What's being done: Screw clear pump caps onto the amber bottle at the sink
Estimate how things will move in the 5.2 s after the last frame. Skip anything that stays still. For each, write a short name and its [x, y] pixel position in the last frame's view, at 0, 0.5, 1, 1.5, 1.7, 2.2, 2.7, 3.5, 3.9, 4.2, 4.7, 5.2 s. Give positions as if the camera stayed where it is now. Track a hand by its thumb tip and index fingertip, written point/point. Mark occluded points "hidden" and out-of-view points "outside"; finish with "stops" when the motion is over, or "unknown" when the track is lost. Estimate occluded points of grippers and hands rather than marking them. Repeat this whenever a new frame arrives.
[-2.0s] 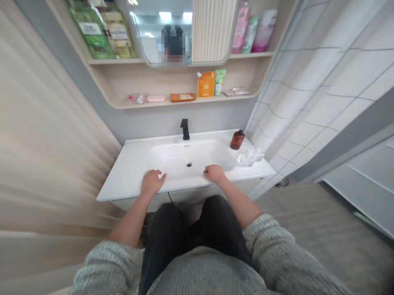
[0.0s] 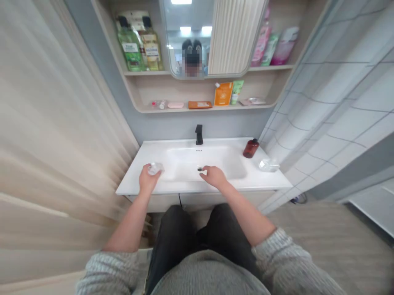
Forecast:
amber bottle: [251, 148] [251, 148] [251, 148] [251, 148] [251, 148] [251, 148] [251, 148] [251, 148] [251, 148] [251, 148] [252, 148] [261, 162]
black bottle cap: [255, 141] [255, 141] [255, 141] [255, 141] [255, 141] [255, 141] [255, 141] [255, 141] [255, 141] [255, 141] [256, 142] [266, 155]
clear pump bottle: [155, 169] [148, 163] [151, 165] [155, 156] stops
clear pump bottle: [267, 166] [267, 166] [267, 166] [267, 166] [268, 162] [210, 176] [179, 173] [144, 169] stops
clear pump cap with tube: [275, 163] [275, 163] [275, 163] [273, 162] [272, 161] [207, 174] [180, 171] [142, 167] stops
left hand: [161, 171]/[153, 166] [152, 167]/[144, 166] [152, 169]/[143, 166] [167, 174]/[165, 172] [166, 174]/[165, 173] [190, 184]/[188, 171] unknown
right hand: [201, 174]/[203, 171] [220, 176]/[219, 177] [230, 175]/[228, 175] [261, 162]/[281, 159] [260, 165]/[273, 162] [207, 186]/[209, 172] [207, 179]/[206, 173] [215, 178]/[213, 177] [215, 178]/[213, 176] [236, 162]/[246, 159] [243, 150]/[259, 146] [253, 164]/[263, 161]

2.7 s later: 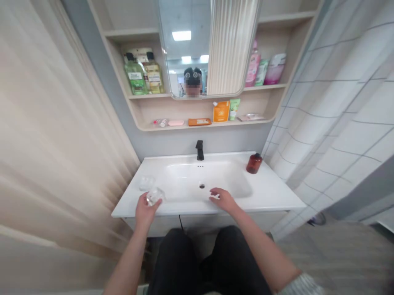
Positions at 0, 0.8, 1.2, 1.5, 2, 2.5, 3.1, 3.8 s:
amber bottle: [254, 164] [254, 164] [254, 164] [254, 164] [255, 163] [266, 178] [223, 194] [208, 206]
black bottle cap: [257, 156] [257, 156] [257, 156] [257, 156] [258, 157] [270, 170] [218, 186] hidden
clear pump bottle: [179, 192] [143, 187] stops
clear pump cap with tube: [180, 190] [141, 186] stops
right hand: [209, 198]/[208, 192] [218, 197]/[216, 195] [218, 196]/[216, 194] [240, 178]/[250, 175] [246, 165]/[263, 160] [258, 180]/[268, 177] [223, 207]/[221, 189] [211, 219]/[205, 200]

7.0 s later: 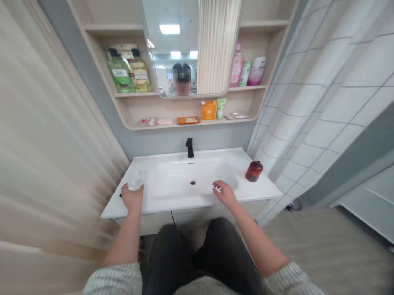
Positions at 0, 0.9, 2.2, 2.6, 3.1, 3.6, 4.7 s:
clear pump bottle: [135, 184] [189, 182] stops
clear pump cap with tube: [132, 183] [187, 179] [186, 181] [186, 182] [186, 180] [186, 181] [184, 173]
left hand: [143, 184]/[127, 183] [191, 185]/[189, 178] [185, 186]/[185, 175] [183, 186]/[184, 175] [186, 186]/[184, 175] [189, 184]/[187, 175] [186, 175]/[185, 172]
right hand: [215, 189]/[212, 186] [188, 194]/[190, 181] unknown

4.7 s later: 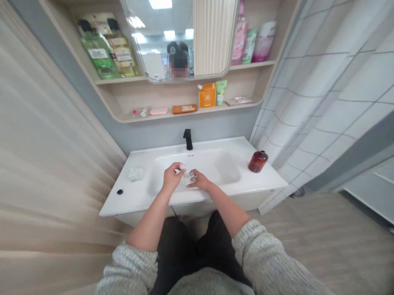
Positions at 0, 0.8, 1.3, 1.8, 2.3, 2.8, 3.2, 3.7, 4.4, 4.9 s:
amber bottle: [258, 161] [258, 161] [258, 161] [258, 161] [258, 161] [258, 161] [258, 161] [258, 161] [201, 171] [196, 173]
clear pump bottle: [190, 178] [190, 178] [189, 179] [190, 178] [189, 178] [188, 177] [187, 176] [185, 175] [181, 173] [180, 173]
clear pump cap with tube: [182, 168] [173, 169] [123, 197] [127, 194] stops
left hand: [184, 170]/[183, 166] [178, 170]/[174, 167] [127, 196]/[123, 198] [136, 196]/[132, 197] [137, 198]/[135, 196] [189, 183]/[184, 169] [191, 183]/[185, 173] [190, 181]/[184, 172] [186, 179]/[180, 170] [185, 179]/[179, 169]
right hand: [187, 187]/[190, 176] [187, 188]/[190, 175] [188, 188]/[190, 176] [188, 188]/[190, 176] [188, 187]/[190, 176] [188, 185]/[191, 174] [191, 185]/[189, 167] [262, 162]/[281, 156] [198, 176]/[201, 164] [194, 182]/[195, 170]

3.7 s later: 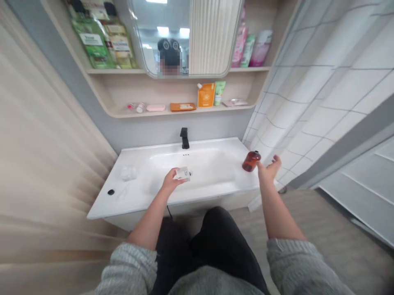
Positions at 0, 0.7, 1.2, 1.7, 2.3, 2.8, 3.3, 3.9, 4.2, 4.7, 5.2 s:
amber bottle: [251, 161] [198, 170] [193, 171] stops
left hand: [187, 180]/[180, 171] [183, 177]/[176, 168] [182, 178]/[176, 167] [182, 180]/[177, 169] [180, 180]/[178, 167] [179, 178]/[180, 165] stops
right hand: [256, 162]/[272, 156] [196, 174]/[198, 163] [191, 180]/[192, 169] stops

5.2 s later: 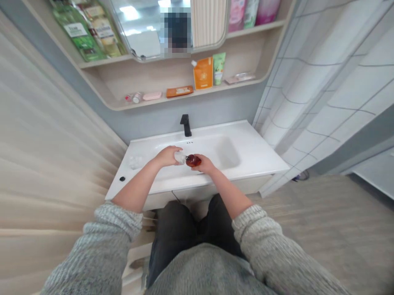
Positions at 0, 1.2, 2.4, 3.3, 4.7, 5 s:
left hand: [180, 164]/[183, 150] [179, 164]/[183, 150] [178, 163]/[183, 150] [178, 162]/[184, 150] [179, 156]/[187, 146] [180, 155]/[188, 147]

